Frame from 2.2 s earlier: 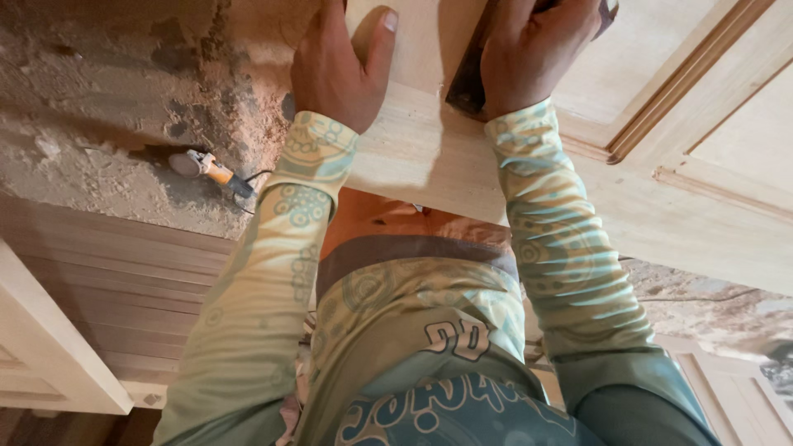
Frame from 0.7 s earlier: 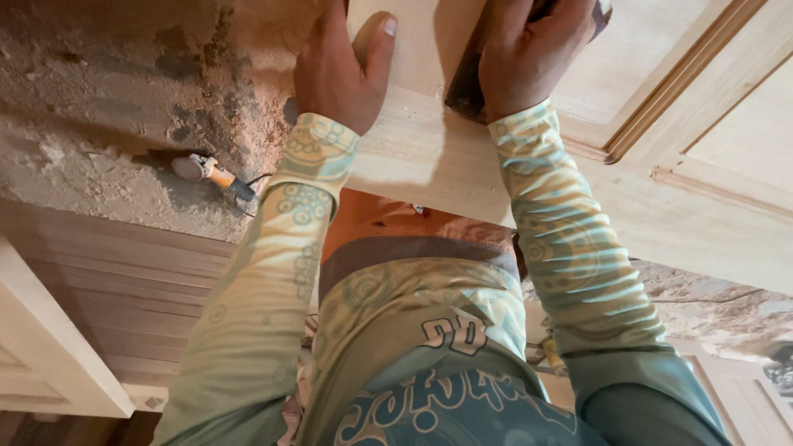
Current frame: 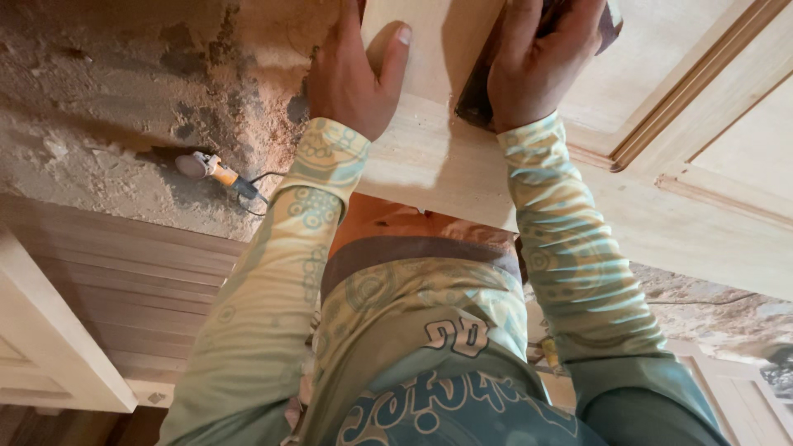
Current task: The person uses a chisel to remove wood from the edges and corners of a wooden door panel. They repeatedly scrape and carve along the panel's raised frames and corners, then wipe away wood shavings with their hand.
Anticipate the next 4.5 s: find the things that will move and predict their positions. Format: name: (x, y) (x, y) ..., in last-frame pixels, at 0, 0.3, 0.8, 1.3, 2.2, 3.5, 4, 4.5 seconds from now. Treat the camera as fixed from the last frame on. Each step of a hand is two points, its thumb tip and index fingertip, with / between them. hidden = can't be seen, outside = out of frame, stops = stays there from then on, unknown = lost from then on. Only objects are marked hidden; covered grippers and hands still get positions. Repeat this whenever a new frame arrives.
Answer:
wide chisel with black and yellow handle: (484, 72) (489, 70) (483, 75) (482, 72) (479, 79) (525, 60) (503, 80) (483, 99)
left hand: (400, 35)/outside (399, 34)/outside (401, 35)/(364, 4) (400, 33)/outside (398, 35)/outside (396, 29)/outside (390, 37)/(354, 17) (394, 31)/(363, 17)
right hand: outside outside outside/(543, 19) outside outside/(534, 26) (570, 10)/(605, 15) unknown

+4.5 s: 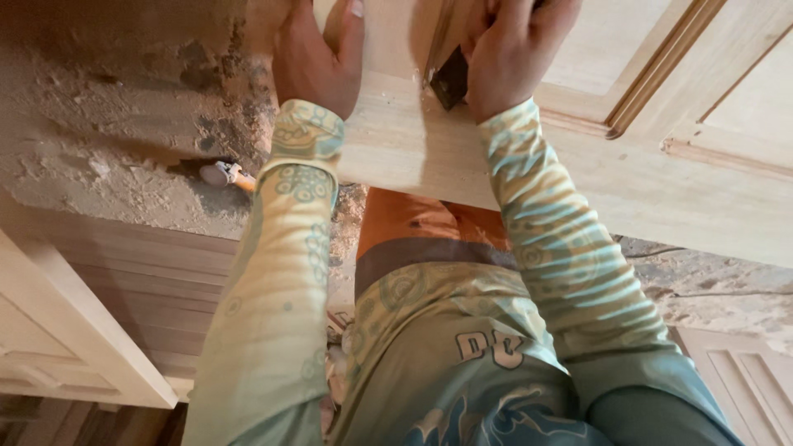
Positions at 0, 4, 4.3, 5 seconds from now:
wide chisel with black and yellow handle: (456, 69) hidden (446, 70) (778, 9)

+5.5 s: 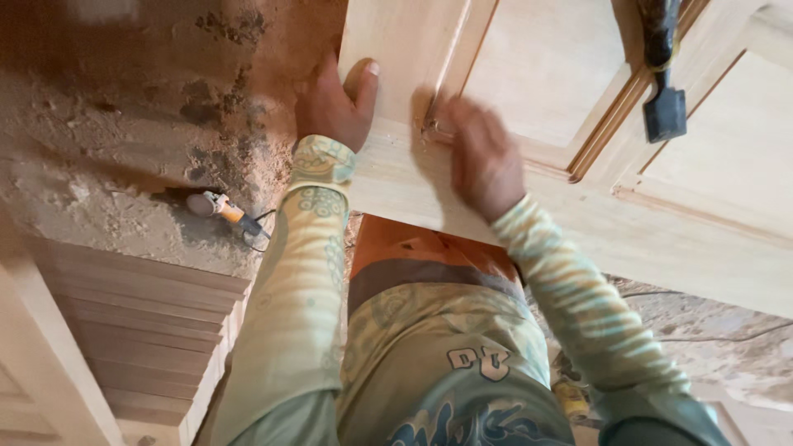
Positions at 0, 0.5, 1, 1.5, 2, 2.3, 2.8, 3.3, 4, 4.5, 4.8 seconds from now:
folded piece of dark red sandpaper: (440, 118) (444, 126) (433, 138) (423, 126) (447, 133) (435, 131) (426, 132) (423, 133) (437, 133) (446, 134) (451, 133)
left hand: (371, 67)/(348, 54) (375, 68)/(346, 58) (375, 75)/(348, 70) (374, 64)/(347, 58) (376, 65)/(348, 59) (375, 66)/(348, 51) (377, 66)/(351, 62) (374, 65)/(344, 54) (376, 67)/(348, 67) stops
right hand: (458, 131)/(444, 111) (434, 150)/(429, 122) (447, 154)/(426, 140) (453, 130)/(434, 116) (463, 137)/(453, 124) (437, 134)/(438, 122) (438, 127)/(444, 127) (426, 134)/(437, 130) (450, 119)/(432, 110) (447, 156)/(434, 134) (451, 147)/(442, 133)

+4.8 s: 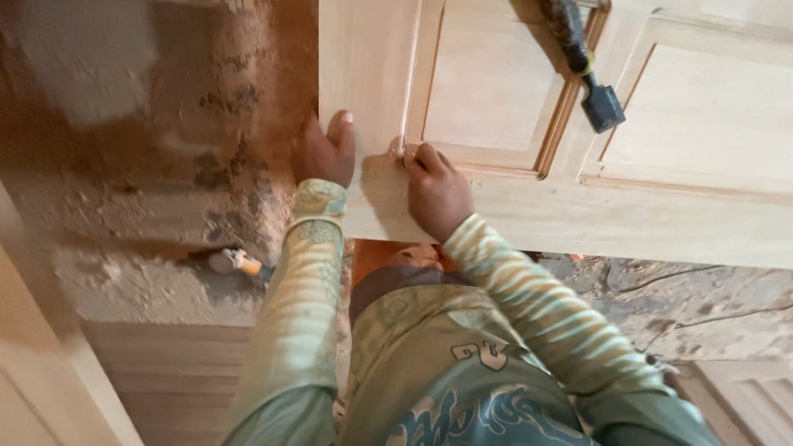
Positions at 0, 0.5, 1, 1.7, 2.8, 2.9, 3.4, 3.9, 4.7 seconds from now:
folded piece of dark red sandpaper: (415, 159) (423, 162) (430, 165) (408, 165) (409, 164) (405, 172) (396, 164) (392, 160) (406, 113)
left hand: (351, 119)/(328, 116) (350, 116)/(316, 102) (353, 108)/(299, 64) (370, 43)/outside (368, 50)/outside (368, 49)/outside (367, 47)/outside stops
right hand: (423, 169)/(413, 159) (423, 175)/(414, 164) (425, 165)/(436, 163) (367, 197)/(405, 158) (390, 191)/(410, 156) (388, 192)/(405, 154) (383, 180)/(403, 148) (377, 179)/(403, 142) (389, 146)/(405, 109)

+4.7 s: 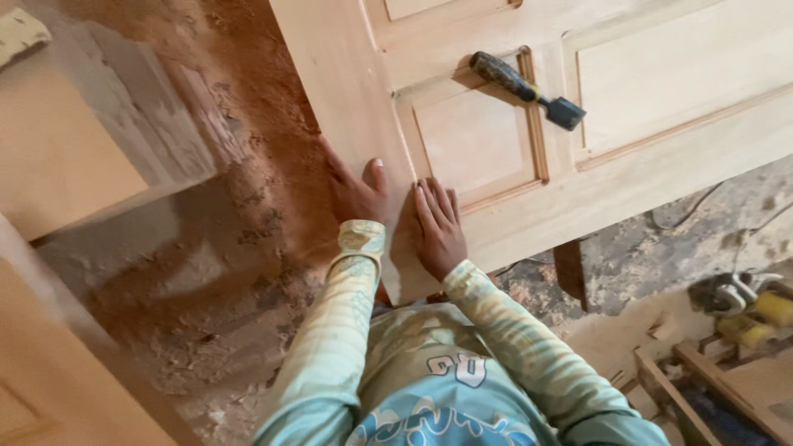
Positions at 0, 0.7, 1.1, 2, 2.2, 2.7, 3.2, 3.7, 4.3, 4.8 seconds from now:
folded piece of dark red sandpaper: (419, 188) hidden hidden hidden (465, 214) (425, 193) (416, 163) (416, 172) (409, 145) (416, 165)
right hand: (417, 217)/(416, 186) (417, 201)/(410, 161) (405, 190)/(405, 148) (415, 196)/(407, 156) (475, 236)/(468, 213) (427, 194)/(430, 193) (416, 163)/(419, 167) (409, 153)/(412, 156) (409, 144)/(411, 150) (416, 165)/(423, 174)

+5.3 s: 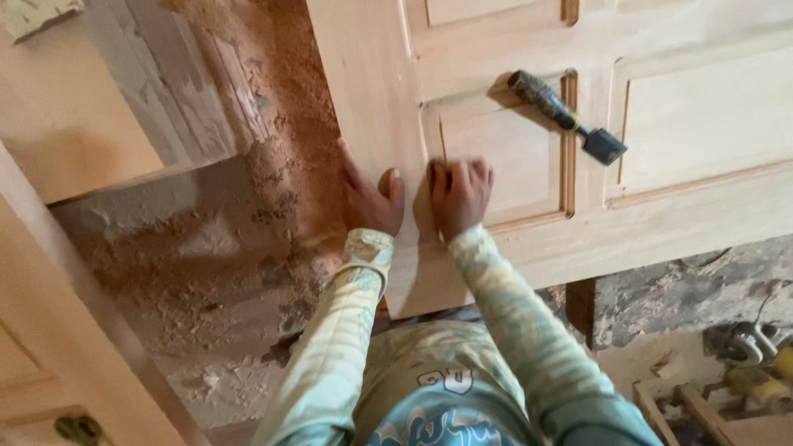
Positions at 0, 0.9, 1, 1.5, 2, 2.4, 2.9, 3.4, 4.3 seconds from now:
wide chisel with black and yellow handle: (565, 118) (565, 118) (565, 118) (559, 103) (694, 84) (693, 92) stops
folded piece of dark red sandpaper: (437, 171) (436, 152) (424, 110) (547, 127) (687, 115) (540, 96) (448, 95) (502, 92) (517, 88)
left hand: (393, 167)/(334, 138) (395, 169)/(337, 138) (394, 169)/(336, 141) (396, 171)/(338, 139) (361, 131)/(309, 131) (367, 137)/(324, 139) stops
right hand: (434, 151)/(440, 159) (432, 136)/(437, 145) (430, 123)/(436, 132) (541, 129)/(554, 128) (686, 109)/(705, 104) (538, 98)/(552, 91) (454, 109)/(457, 58) (482, 99)/(484, 21) (508, 105)/(513, 30)

